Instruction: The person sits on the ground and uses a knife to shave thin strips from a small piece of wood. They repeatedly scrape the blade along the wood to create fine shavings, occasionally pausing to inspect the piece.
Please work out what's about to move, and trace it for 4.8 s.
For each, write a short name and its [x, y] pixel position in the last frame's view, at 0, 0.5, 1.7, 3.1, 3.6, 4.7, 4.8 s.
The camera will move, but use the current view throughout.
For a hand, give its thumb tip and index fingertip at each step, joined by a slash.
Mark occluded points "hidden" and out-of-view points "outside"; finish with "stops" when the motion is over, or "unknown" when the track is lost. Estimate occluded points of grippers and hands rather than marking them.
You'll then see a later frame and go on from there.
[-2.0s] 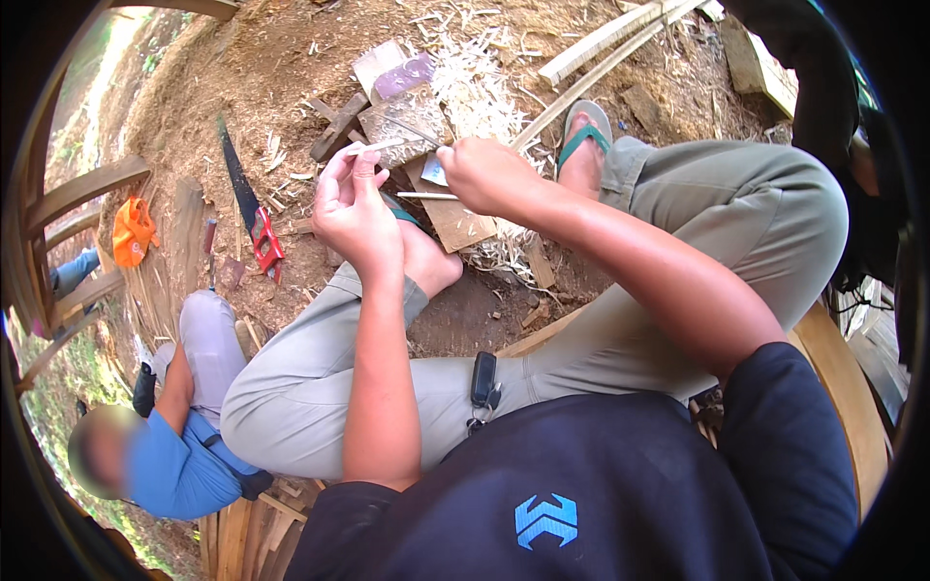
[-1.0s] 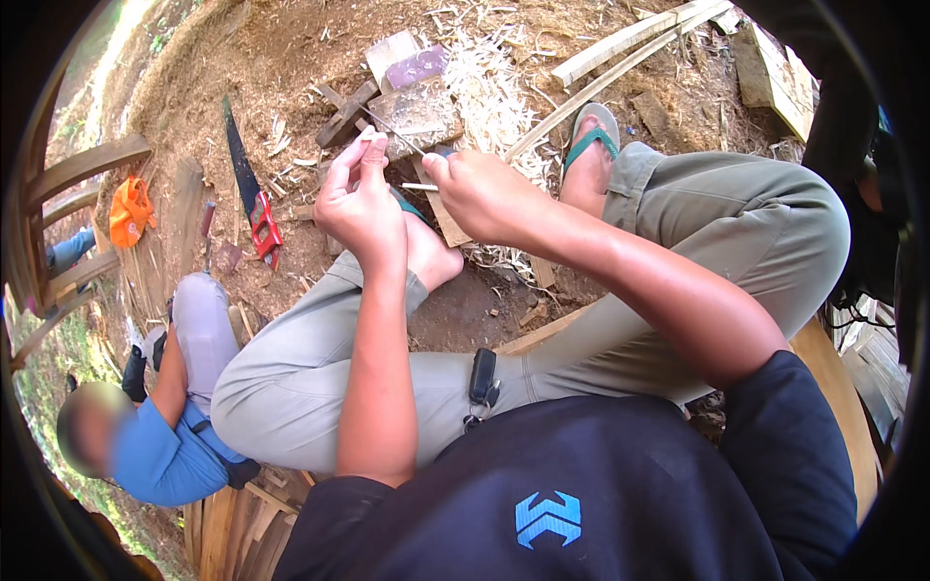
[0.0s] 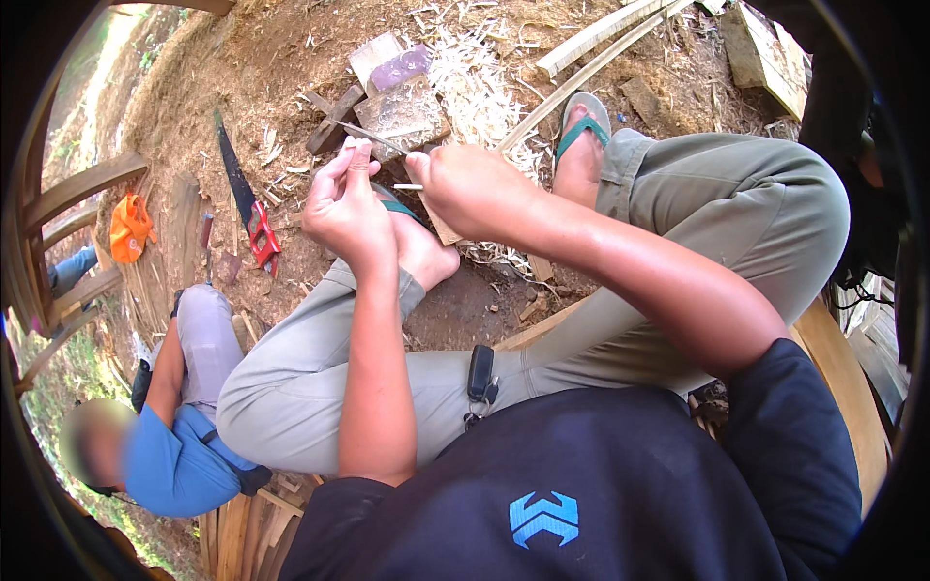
curved-blade knife: [382, 141] [384, 139] [404, 140] [404, 54] [398, 51] [363, 113] [361, 113]
thin pale wooden stick: [353, 142] [357, 142] [370, 142] [371, 119] [365, 111] [351, 106] [351, 104]
left hand: [362, 150]/[357, 150] [365, 149]/[360, 149] [367, 148]/[362, 152] [377, 118]/[387, 115] [374, 117]/[402, 122] [353, 136]/[375, 123] [353, 135]/[376, 125]
right hand: [421, 172]/[433, 174] [419, 173]/[430, 175] [428, 166]/[447, 176] [418, 136]/[451, 110] [404, 136]/[442, 115] [398, 111]/[452, 111] [398, 111]/[454, 114]

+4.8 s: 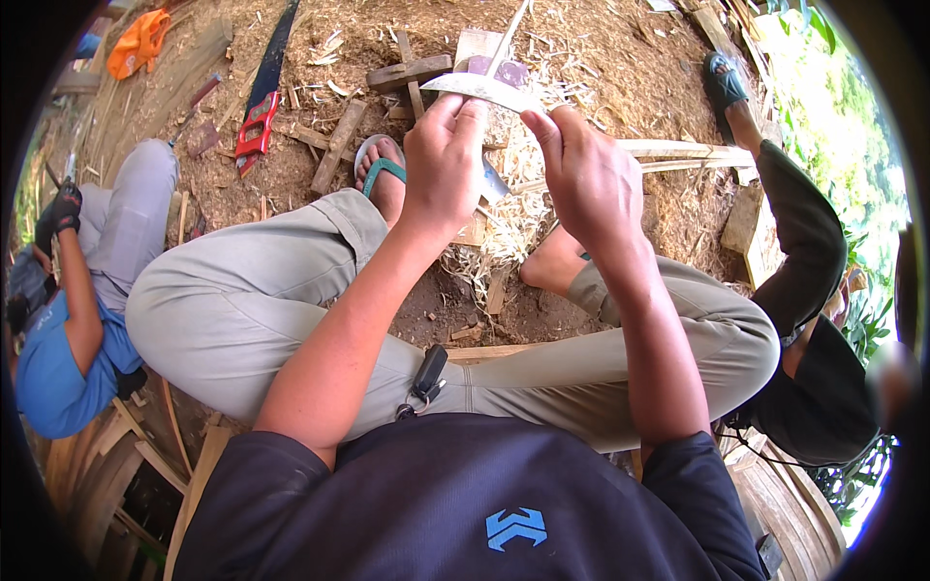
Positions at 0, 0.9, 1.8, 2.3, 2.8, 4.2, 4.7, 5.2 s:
curved-blade knife: [496, 92] [498, 89] [506, 88] [539, 62] [580, 41] [493, 143] [472, 154] [492, 131]
thin pale wooden stick: [490, 77] [488, 71] [496, 68] [496, 75] [497, 64] [455, 146] [465, 146] [471, 150]
left hand: [473, 103]/[490, 108] [478, 101]/[492, 107] [479, 105]/[492, 119] [478, 103]/[489, 124] [476, 102]/[482, 126] [447, 157]/[442, 172] [468, 163]/[464, 181] [471, 158]/[469, 174]
right hand: [533, 117]/[559, 148] [538, 114]/[563, 148] [545, 113]/[567, 142] [571, 102]/[587, 135] [608, 83]/[604, 119] [510, 165]/[520, 174] [498, 173]/[519, 196] [508, 151]/[527, 176]

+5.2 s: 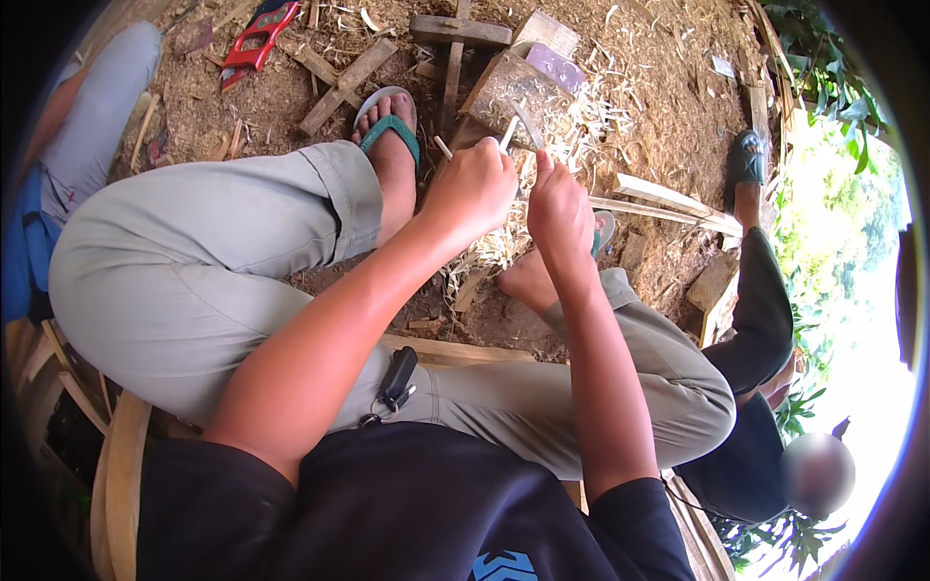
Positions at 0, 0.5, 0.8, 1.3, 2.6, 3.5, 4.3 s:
curved-blade knife: [530, 129] [529, 138] [535, 124] [535, 145] [542, 125] [546, 123] [546, 118]
right hand: [542, 158]/[548, 187] [549, 168]/[555, 198] [552, 152]/[557, 186] [556, 168]/[566, 206] [555, 154]/[563, 187] [561, 151]/[570, 185] [562, 149]/[567, 181]

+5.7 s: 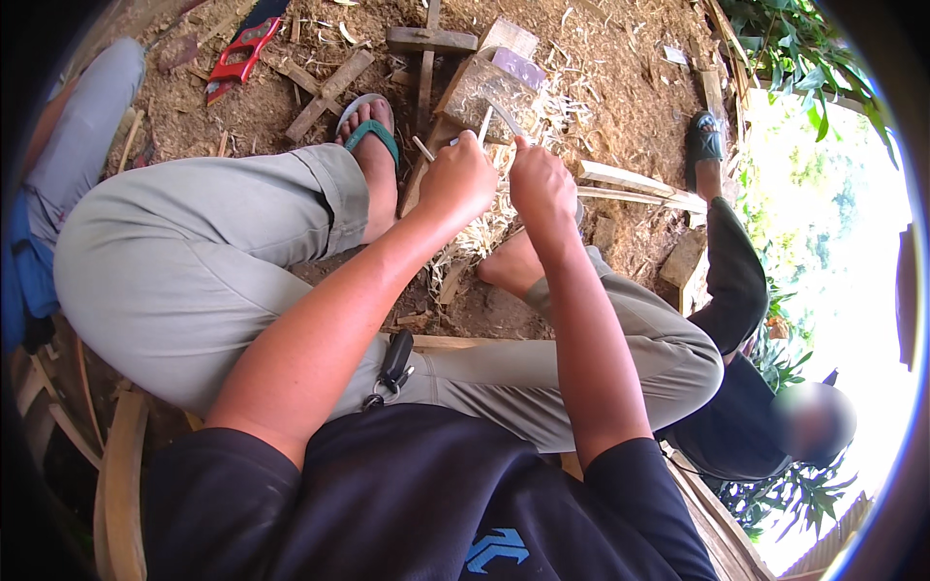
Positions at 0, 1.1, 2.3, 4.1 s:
curved-blade knife: [509, 119] [512, 121] [504, 142] [500, 156]
right hand: [522, 141]/[529, 173] [527, 145]/[534, 176] [520, 169]/[526, 200] [512, 189]/[530, 203]

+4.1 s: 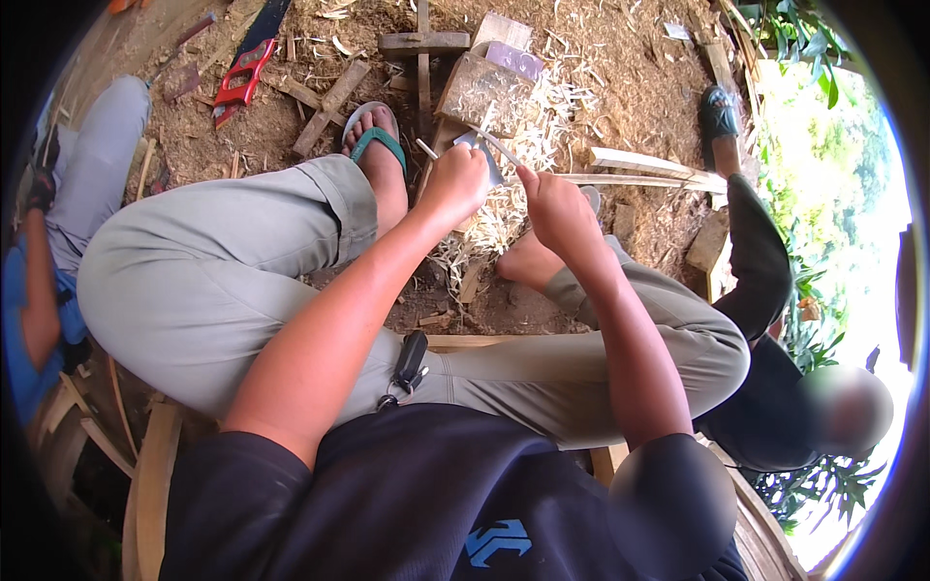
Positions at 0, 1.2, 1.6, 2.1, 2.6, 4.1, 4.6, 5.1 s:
curved-blade knife: [503, 150] [507, 123] [482, 136] [476, 130] [495, 104] [521, 101] [560, 87] [558, 88]
thin pale wooden stick: [478, 138] [473, 147] [461, 132] [456, 132] [477, 111] [456, 91] [485, 138] [491, 155]
left hand: [473, 148]/[471, 164] [463, 155]/[468, 168] [459, 140]/[462, 157] [452, 143]/[454, 155] [475, 121]/[472, 151] [462, 77]/[458, 78] [480, 132]/[465, 140] [501, 148]/[506, 170]
right hand: [518, 182]/[540, 195] [515, 142]/[520, 170] [494, 164]/[506, 186] [490, 152]/[499, 176] [503, 114]/[494, 145] [486, 127]/[487, 130] [526, 132]/[537, 126] [524, 136]/[537, 132]

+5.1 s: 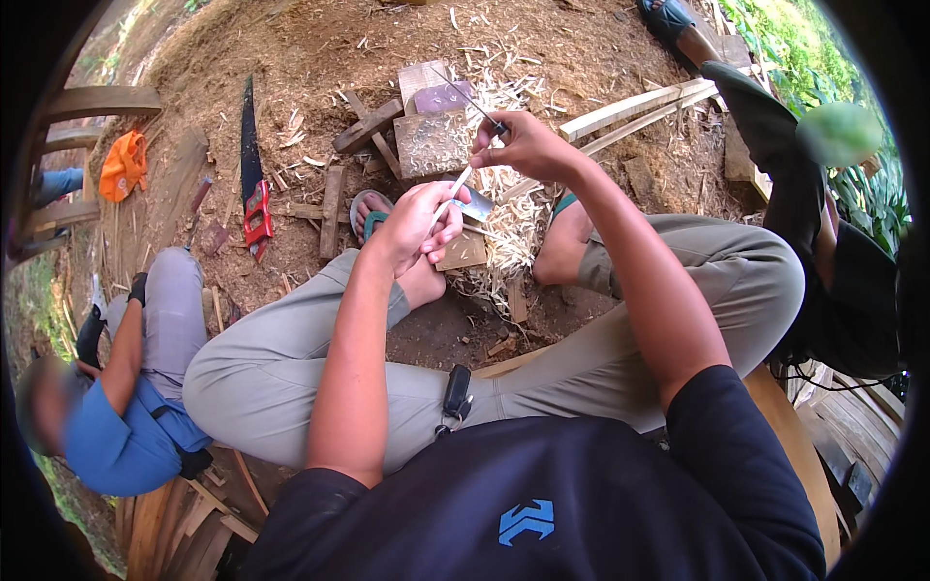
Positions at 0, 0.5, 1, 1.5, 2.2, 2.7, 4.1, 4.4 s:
curved-blade knife: [475, 105] [483, 117] [436, 173] [452, 173] [475, 164] [460, 177] [462, 176] [467, 167]
thin pale wooden stick: [450, 196] [418, 167] [425, 175] [438, 185] [448, 180] stops
left hand: [450, 188]/[466, 203] [418, 178]/[425, 189] [427, 187]/[434, 198] [438, 183]/[453, 193] [448, 189]/[465, 206] [446, 199]/[462, 214] [450, 192]/[461, 203] [450, 191]/[459, 201]
right hand: [473, 163]/[483, 151] [472, 146]/[513, 160] [470, 186]/[467, 183] [466, 172]/[491, 184] [501, 179]/[517, 184] [494, 191]/[509, 193] [492, 182]/[528, 202] [493, 178]/[522, 196]

